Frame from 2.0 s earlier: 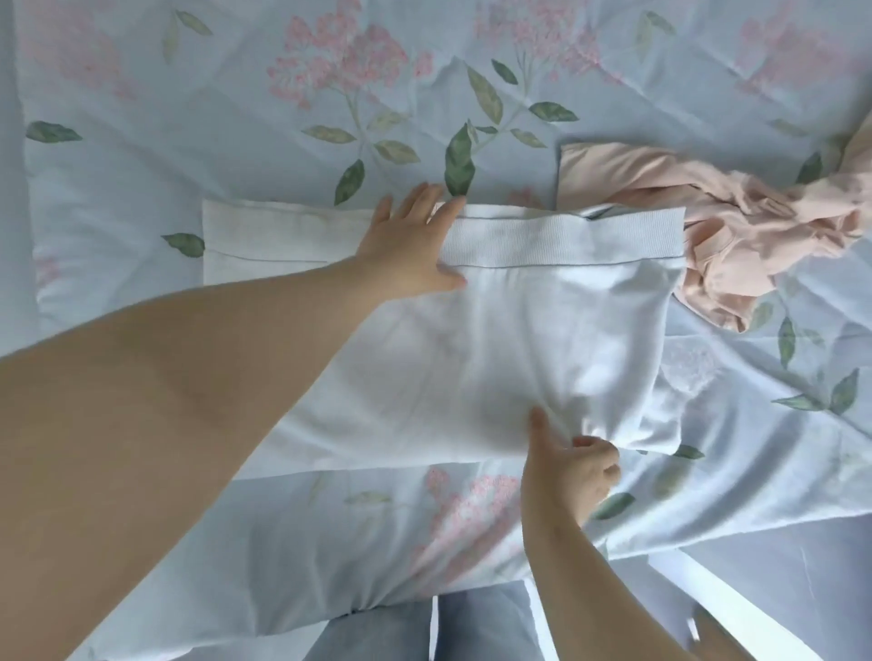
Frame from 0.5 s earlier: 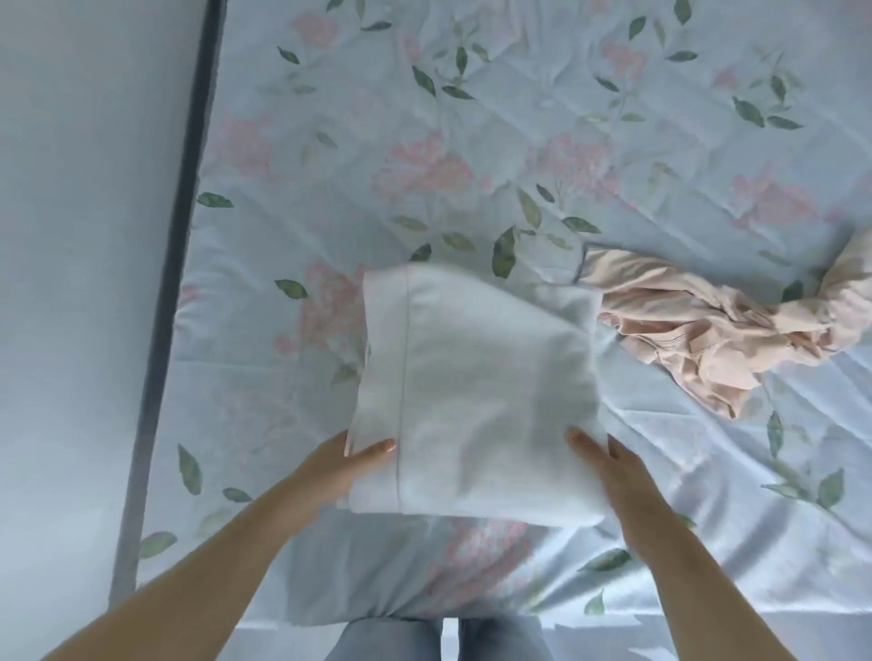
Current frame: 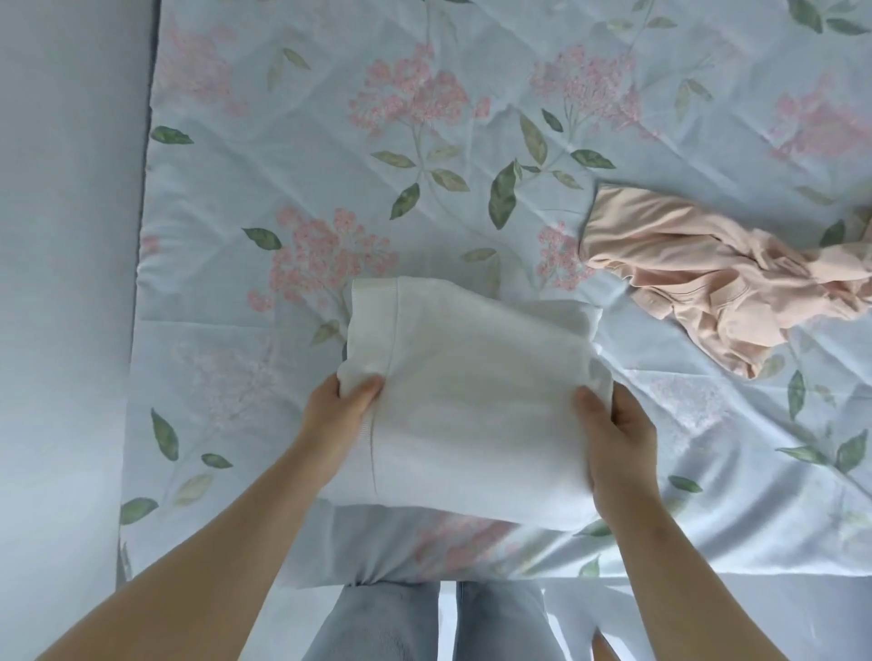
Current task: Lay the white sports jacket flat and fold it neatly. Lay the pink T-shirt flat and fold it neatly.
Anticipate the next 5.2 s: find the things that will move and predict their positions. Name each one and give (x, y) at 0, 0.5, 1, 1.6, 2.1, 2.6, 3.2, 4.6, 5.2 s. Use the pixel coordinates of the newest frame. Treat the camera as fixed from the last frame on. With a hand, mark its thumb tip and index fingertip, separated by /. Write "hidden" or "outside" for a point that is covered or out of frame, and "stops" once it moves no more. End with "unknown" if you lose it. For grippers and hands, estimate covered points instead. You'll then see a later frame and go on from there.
white sports jacket: (470, 406) (467, 414) (460, 422) (456, 416) (619, 482) outside outside outside outside
pink T-shirt: (736, 279) (736, 279) (736, 279) (736, 279) (736, 279) (736, 279) (736, 279) (736, 279) (762, 273)
left hand: (384, 377)/(370, 372) (413, 381)/(379, 353) (418, 398)/(355, 377) (423, 404)/(408, 391) (679, 481)/(630, 422) outside outside outside (730, 299)/(690, 302)
right hand: (577, 402)/(573, 408) (589, 306)/(584, 334) (525, 435)/(556, 416) (545, 416)/(548, 446) outside outside outside outside outside

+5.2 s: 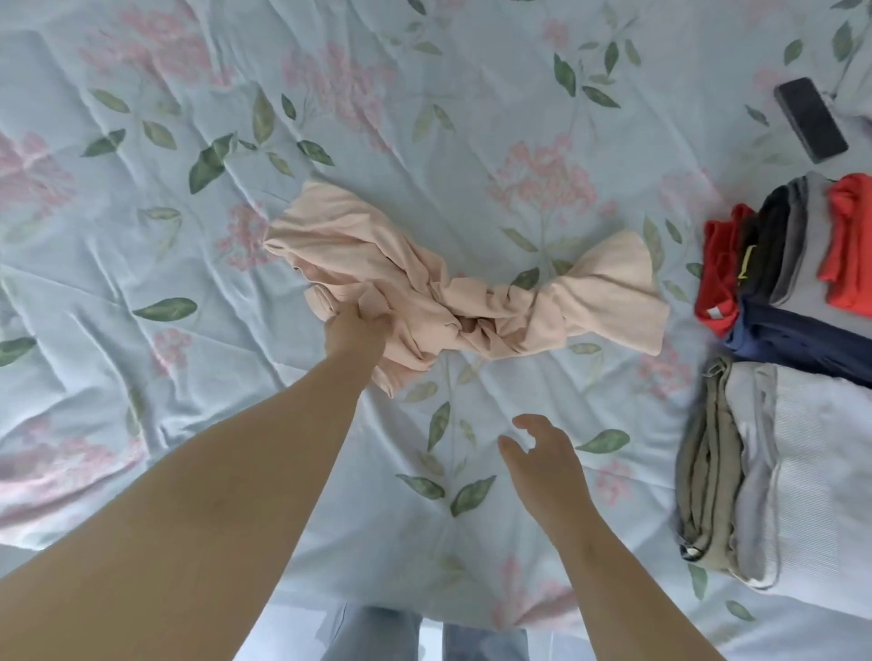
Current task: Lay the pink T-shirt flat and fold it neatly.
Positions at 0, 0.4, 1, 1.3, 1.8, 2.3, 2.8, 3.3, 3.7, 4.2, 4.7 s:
pink T-shirt: (456, 303) (474, 302) (671, 530) (734, 509) (868, 501) outside hidden hidden hidden hidden hidden
left hand: (387, 313)/(368, 311) (341, 247)/(326, 282) unknown
right hand: (506, 434)/(511, 412) (536, 409)/(535, 377) outside unknown

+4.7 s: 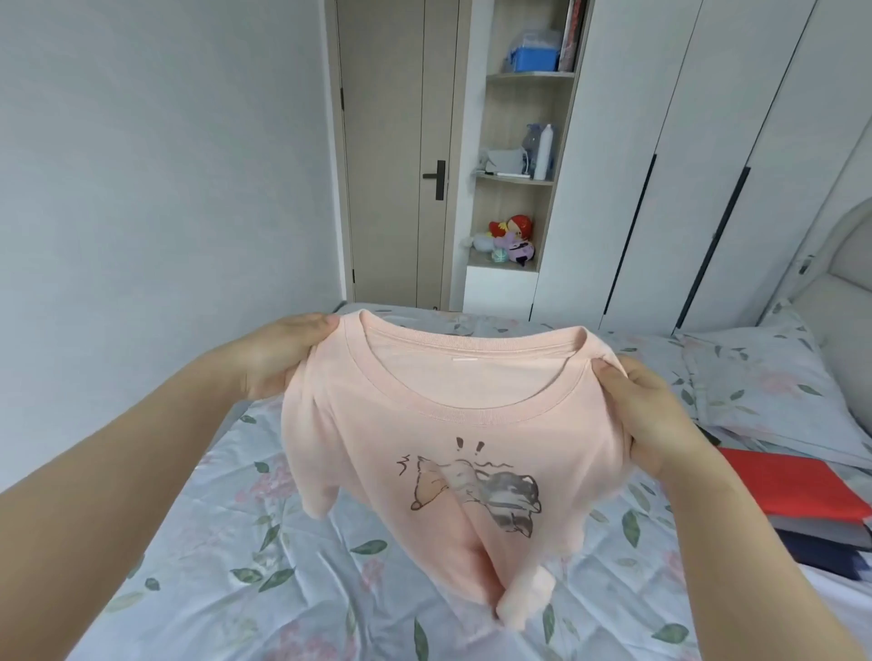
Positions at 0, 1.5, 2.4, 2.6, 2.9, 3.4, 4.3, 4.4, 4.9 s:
pink T-shirt: (461, 463) (480, 473) (471, 501) (468, 496) (467, 496) (467, 500) (466, 503) (465, 499) (474, 485)
left hand: (342, 320)/(365, 337) (428, 387)/(432, 391) (380, 456)/(379, 460) (345, 439)/(342, 445) (368, 457)/(368, 461) (361, 477)/(342, 465) (479, 484)/(468, 468) stops
right hand: (592, 359)/(579, 365) (543, 405)/(543, 407) (456, 495)/(456, 479) (456, 497)/(458, 479) (455, 499)/(457, 479) (455, 497)/(455, 477) (539, 470)/(542, 469) (539, 469)/(541, 468) (581, 441)/(578, 444)

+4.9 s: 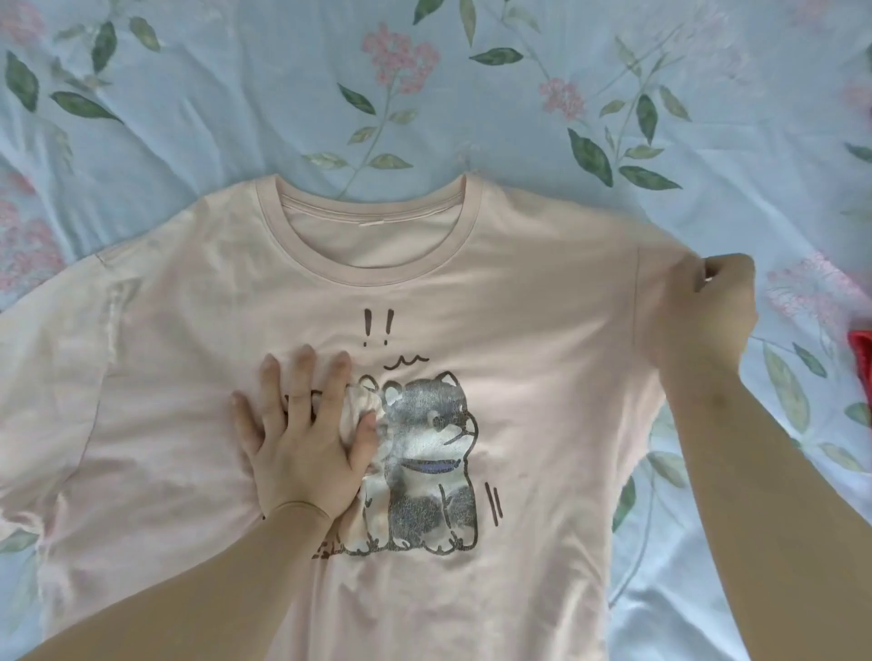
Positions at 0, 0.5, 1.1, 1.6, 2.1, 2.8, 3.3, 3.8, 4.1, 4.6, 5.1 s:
pink T-shirt: (347, 450) (345, 455) (340, 453) (346, 456) (349, 483) (320, 499) (303, 501) (329, 496) (330, 503) (365, 499) (362, 505)
left hand: (365, 411)/(338, 354) (367, 411)/(339, 355) (364, 411)/(337, 356) (365, 412)/(337, 357) (365, 413)/(341, 351) outside outside (186, 390)/(173, 334) (190, 409)/(193, 365) (364, 385)/(351, 319) (497, 309)/(508, 296)
right hand: (690, 267)/(678, 279) (630, 353)/(634, 359) (542, 358)/(564, 359) (698, 388)/(695, 406) (717, 372)/(730, 378) (236, 443)/(269, 377) (236, 448)/(274, 372) (239, 446)/(271, 370) (404, 387)/(395, 358) (549, 405)/(581, 371) (513, 475)/(543, 445)

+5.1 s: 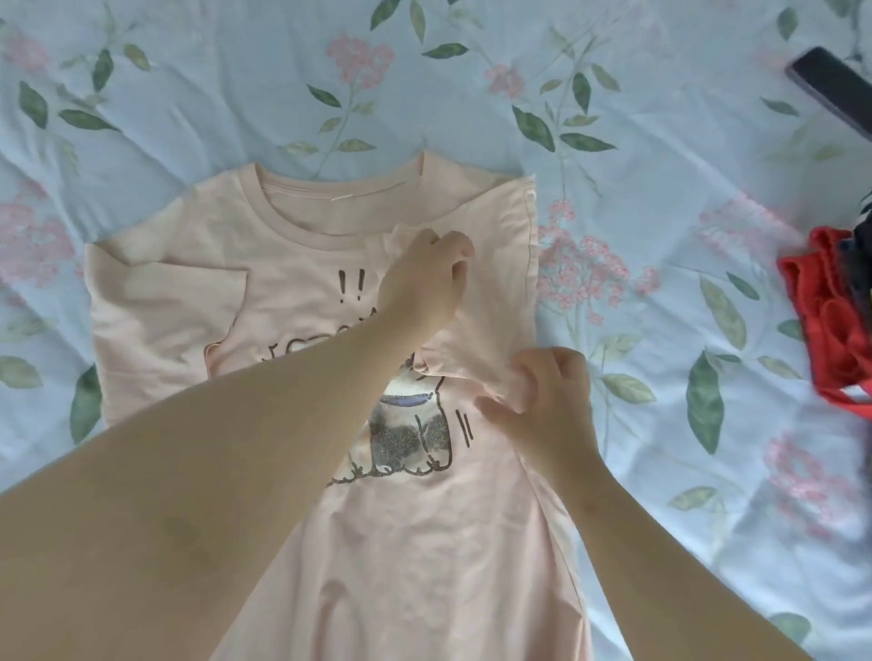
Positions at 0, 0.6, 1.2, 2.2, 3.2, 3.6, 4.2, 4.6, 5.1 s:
pink T-shirt: (347, 436) (412, 423) (340, 486) (353, 583) (346, 639) (329, 644) (329, 630) (294, 581) (278, 521)
left hand: (455, 258)/(466, 249) (544, 246)/(546, 251) (494, 470)/(488, 427) outside outside outside outside (92, 554)/(85, 539) (118, 540)/(103, 530)
right hand: (480, 401)/(503, 371) (574, 394)/(598, 399) (557, 597)/(579, 581) outside outside outside outside (180, 474)/(189, 444) (128, 338)/(154, 308)

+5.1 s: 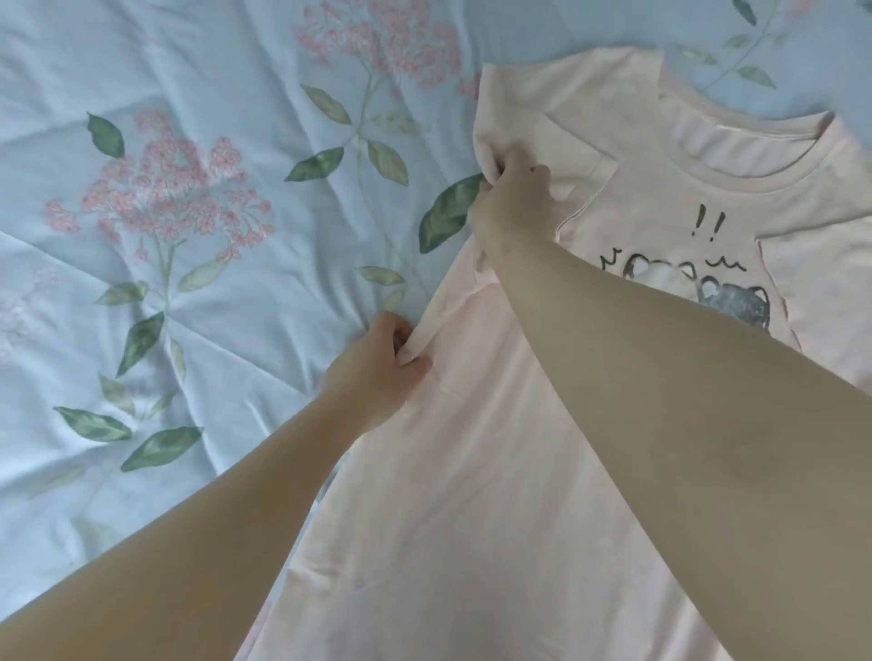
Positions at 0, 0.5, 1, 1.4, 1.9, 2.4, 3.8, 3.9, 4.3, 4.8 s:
pink T-shirt: (572, 402) (755, 432) (754, 447) (746, 506) (779, 581) (807, 633) (766, 649) (766, 646) outside outside
left hand: (428, 351)/(413, 337) (754, 460)/(760, 393) (830, 545)/(799, 490) (694, 593)/(663, 551) outside outside outside outside outside outside
right hand: (490, 176)/(508, 158) (833, 184)/(806, 179) outside (819, 510)/(826, 504) outside outside outside outside outside outside

